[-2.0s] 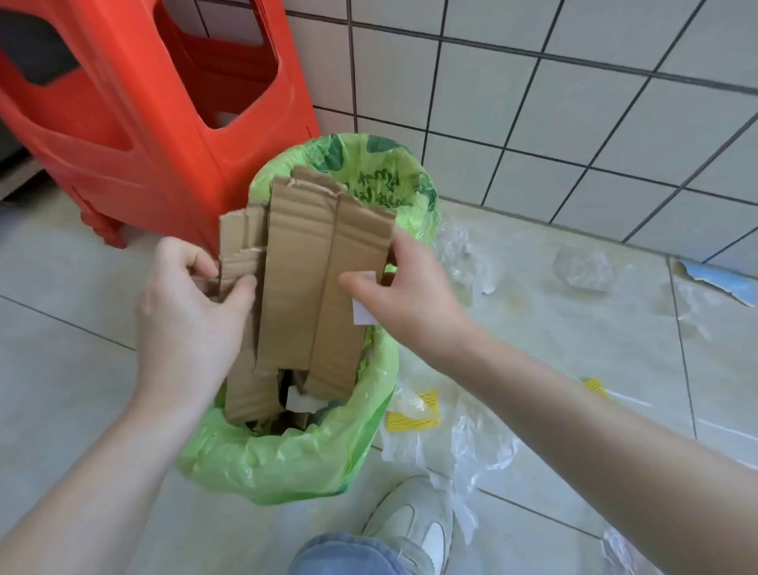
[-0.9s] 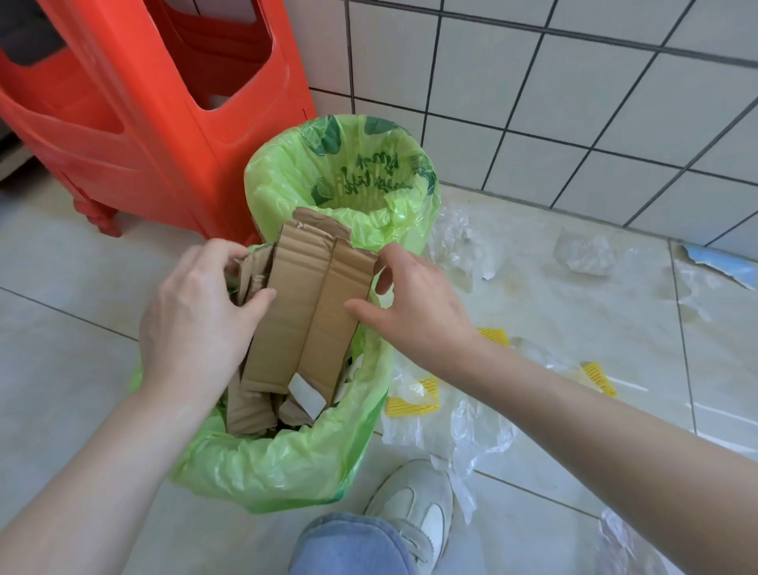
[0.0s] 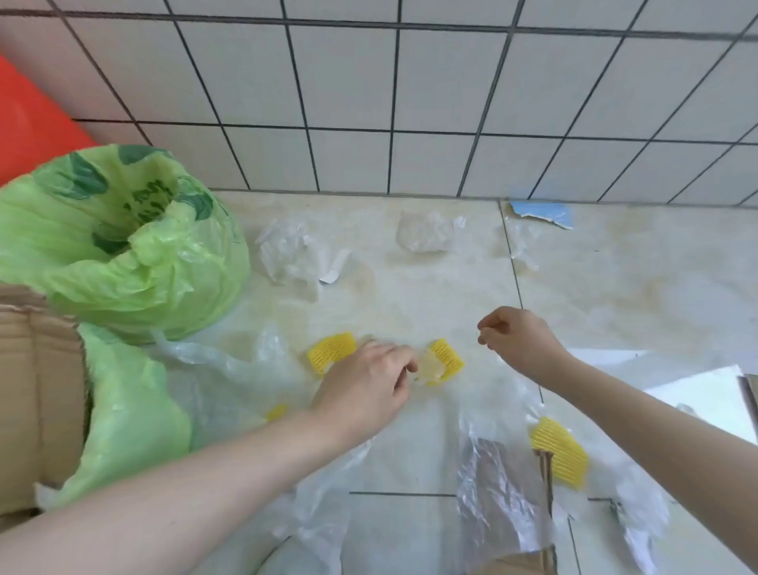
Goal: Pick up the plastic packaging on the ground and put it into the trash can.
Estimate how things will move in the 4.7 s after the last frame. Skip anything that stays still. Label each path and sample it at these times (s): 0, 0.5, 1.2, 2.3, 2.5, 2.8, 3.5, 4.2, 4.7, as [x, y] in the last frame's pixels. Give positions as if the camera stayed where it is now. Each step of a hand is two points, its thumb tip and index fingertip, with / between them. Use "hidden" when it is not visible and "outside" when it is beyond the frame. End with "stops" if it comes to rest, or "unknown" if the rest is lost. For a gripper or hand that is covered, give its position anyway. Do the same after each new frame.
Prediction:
long blue carton piece: [541, 213] [541, 213] [541, 213] [524, 265] [546, 283] [599, 323] outside outside outside
blue carton scrap with barcode: [333, 266] [333, 266] [362, 260] [368, 268] [378, 273] [446, 298] outside [486, 524] [500, 430]
brown cardboard sheet with flap: [521, 522] [521, 522] [521, 522] [521, 522] [521, 522] [521, 522] [488, 545] [452, 439] [433, 433]
left hand: [403, 371]/[415, 367] [403, 254]/[396, 245] [373, 289]/[370, 271] [369, 287]/[373, 269] [379, 280]/[383, 270] [433, 296]/[447, 287] outside [495, 503]/[503, 514] [507, 445]/[482, 438]
right hand: [489, 333]/[478, 333] [558, 261]/[555, 252] [520, 231]/[533, 209] [529, 270]/[520, 236] [519, 284]/[537, 246] [569, 277]/[598, 267] [730, 557]/[745, 541] outside outside

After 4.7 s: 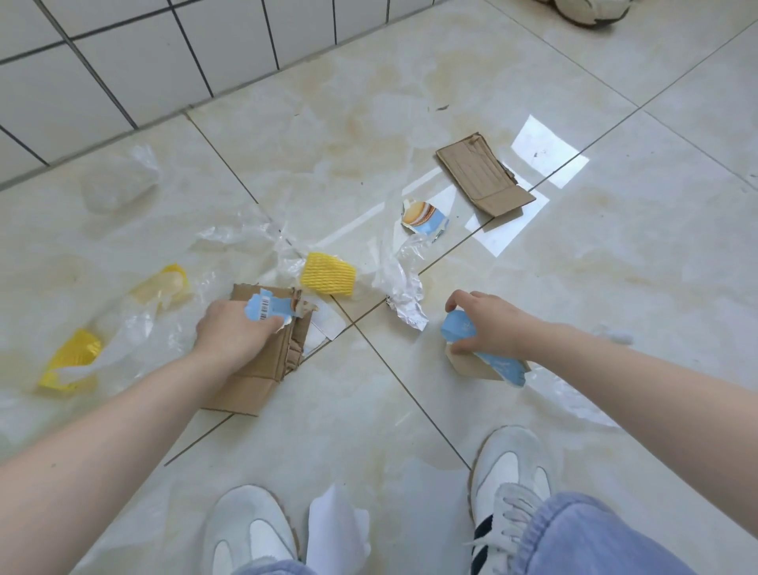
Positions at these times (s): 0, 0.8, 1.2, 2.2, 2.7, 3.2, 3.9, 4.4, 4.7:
long blue carton piece: [483, 349] [401, 326] [342, 316] [334, 329] [333, 333] [340, 345] [85, 386] outside outside
blue carton scrap with barcode: [272, 308] [252, 338] [217, 334] [235, 350] [204, 356] [173, 392] outside hidden outside
brown cardboard sheet with flap: [258, 353] [273, 367] [262, 357] [280, 364] [251, 367] [234, 402] outside outside outside
beige paperboard piece: [471, 364] [376, 347] [320, 332] [315, 354] [304, 351] [310, 364] [39, 431] outside outside
white torn paper scrap: [324, 322] [324, 322] [324, 322] [294, 313] [291, 323] [294, 344] [47, 386] outside outside
left hand: [279, 315]/[260, 325] [266, 348]/[252, 345] [235, 336]/[234, 330] [251, 351]/[250, 345] [219, 357]/[216, 350] [189, 397]/[178, 387] outside unknown
right hand: [448, 346]/[449, 309] [359, 327]/[375, 314] [300, 316]/[326, 303] [296, 319]/[309, 310] [292, 323]/[302, 313] [292, 342]/[305, 328] [2, 399]/[17, 380] outside unknown

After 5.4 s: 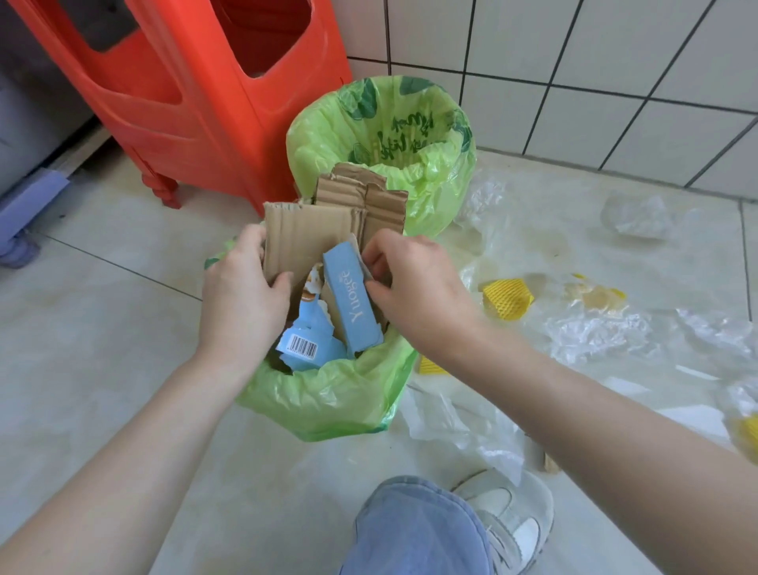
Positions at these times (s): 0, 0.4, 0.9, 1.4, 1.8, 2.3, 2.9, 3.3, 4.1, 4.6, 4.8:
beige paperboard piece: [361, 288] [380, 302] stops
white torn paper scrap: [353, 236] [365, 253] [365, 253] [365, 253] hidden hidden hidden hidden hidden hidden hidden
small brown cardboard piece: [551, 462] [551, 462] [551, 462] [610, 462] [599, 445] outside outside outside outside outside outside
left hand: [289, 272]/[277, 242] [291, 247]/[284, 186] [553, 409]/[565, 394] [600, 473]/[607, 449] [584, 451]/[608, 419] outside outside outside outside outside outside
right hand: [379, 273]/[369, 260] [415, 246]/[399, 232] [615, 417]/[596, 406] outside outside outside outside outside outside outside outside

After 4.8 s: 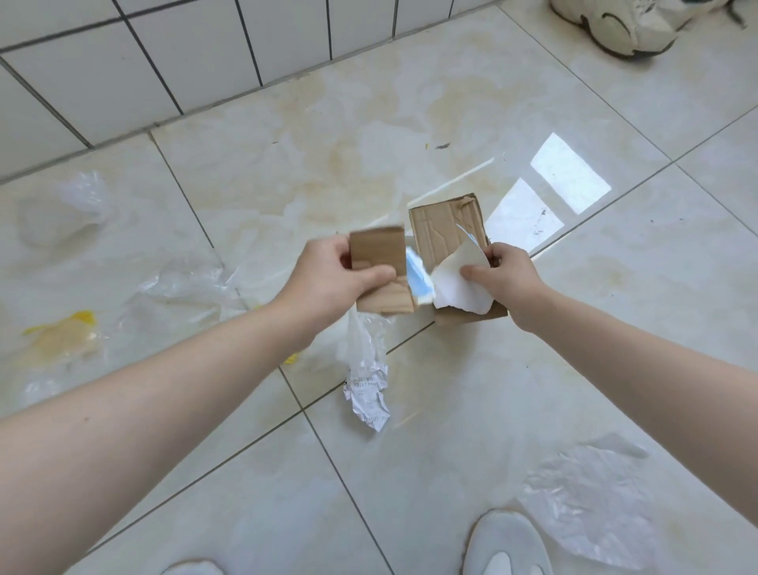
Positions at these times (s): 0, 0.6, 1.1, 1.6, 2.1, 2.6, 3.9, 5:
small brown cardboard piece: [381, 269] [361, 430] [366, 439] [218, 490] outside hidden outside outside
white paper with blue back: [462, 276] [433, 363] [443, 396] [327, 413] [69, 431] outside outside outside
folded brown cardboard rectangle: [452, 239] [425, 321] [431, 350] [303, 355] [28, 382] outside outside outside
carton scrap with food picture: [418, 277] [392, 427] [392, 469] [263, 511] outside hidden hidden hidden
crumpled white receipt: [368, 395] [368, 395] [373, 394] [218, 426] outside hidden hidden hidden
left hand: [393, 274]/[392, 253] [376, 437]/[341, 411] [375, 446]/[363, 421] [225, 498]/[213, 464] outside unknown
right hand: [464, 267]/[472, 264] [446, 349]/[449, 346] [454, 378]/[457, 373] [340, 388]/[340, 375] [82, 398]/[53, 386] outside unknown

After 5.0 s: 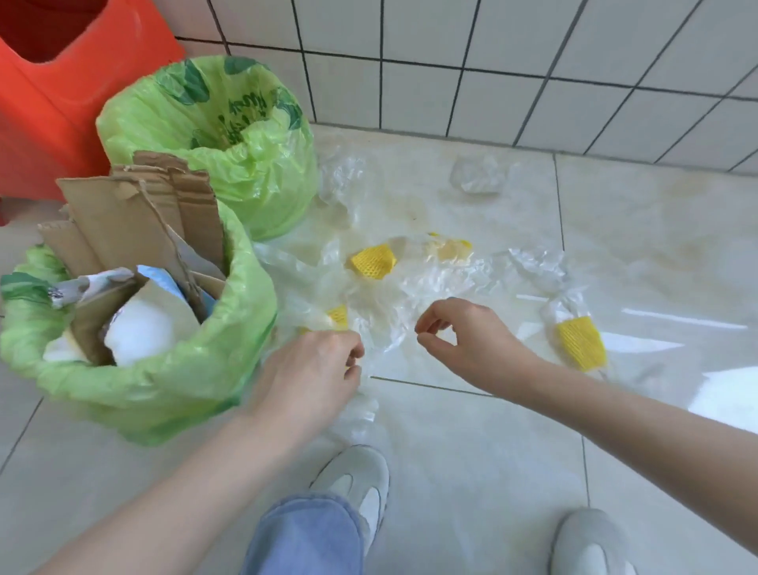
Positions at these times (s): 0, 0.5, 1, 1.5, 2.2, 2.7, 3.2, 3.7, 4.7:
long clear plastic wrapper: [361, 368] [361, 368] [417, 357] [444, 353] [443, 333] [498, 361] [554, 411] [515, 409] [445, 362]
small clear plastic wrapper: [678, 385] [678, 385] [711, 406] hidden hidden hidden hidden hidden hidden
crumpled translucent plastic bag: outside outside outside outside outside outside outside outside [609, 390]
yellow foam net: [582, 341] [582, 341] [582, 341] [582, 341] [582, 341] [582, 341] [582, 341] [582, 341] [571, 326]
left hand: [354, 358]/[361, 347] [360, 409]/[383, 371] [426, 412]/[457, 385] [501, 408]/[491, 418] [478, 391]/[458, 361] [515, 430]/[507, 398] [572, 468]/[570, 456] [545, 449]/[543, 420] [470, 330]/[474, 326]
right hand: [420, 335]/[417, 334] [607, 422]/[602, 392] [690, 445]/[659, 388] [750, 452]/[713, 444] outside outside [755, 544]/outside [731, 557]/outside [582, 358]/[585, 345]

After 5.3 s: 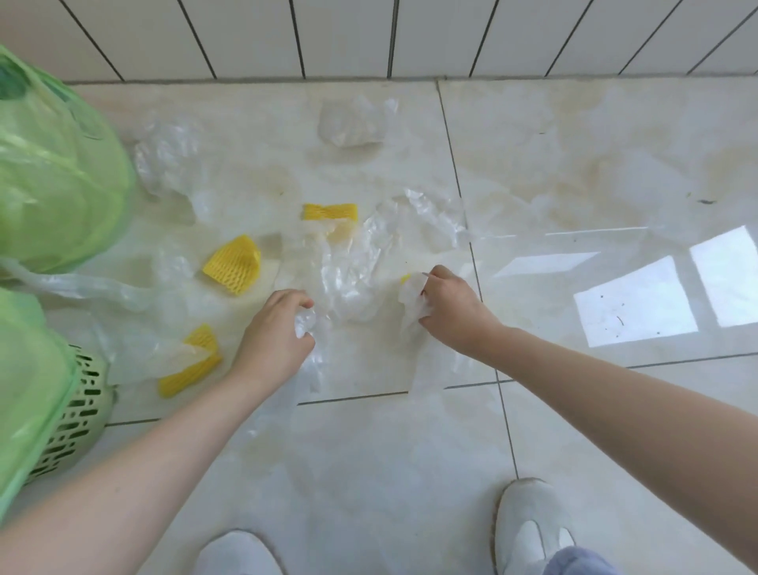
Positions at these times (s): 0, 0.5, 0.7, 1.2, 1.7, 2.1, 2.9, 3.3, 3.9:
long clear plastic wrapper: [302, 356] [266, 386] [219, 405] outside outside outside outside outside outside
crumpled translucent plastic bag: [424, 332] [384, 366] [322, 375] [101, 378] outside outside outside outside outside
crinkled clear plastic sheet: [361, 261] [353, 269] [321, 281] [315, 290] [308, 298] stops
left hand: [303, 334]/[309, 303] [273, 343]/[267, 333] [219, 349]/[215, 329] [6, 356]/outside outside outside outside outside [201, 201]/[200, 202]
right hand: [428, 313]/[414, 294] [385, 323]/[368, 278] [337, 327]/[311, 274] [139, 313]/[124, 291] outside outside outside outside [271, 225]/[265, 224]

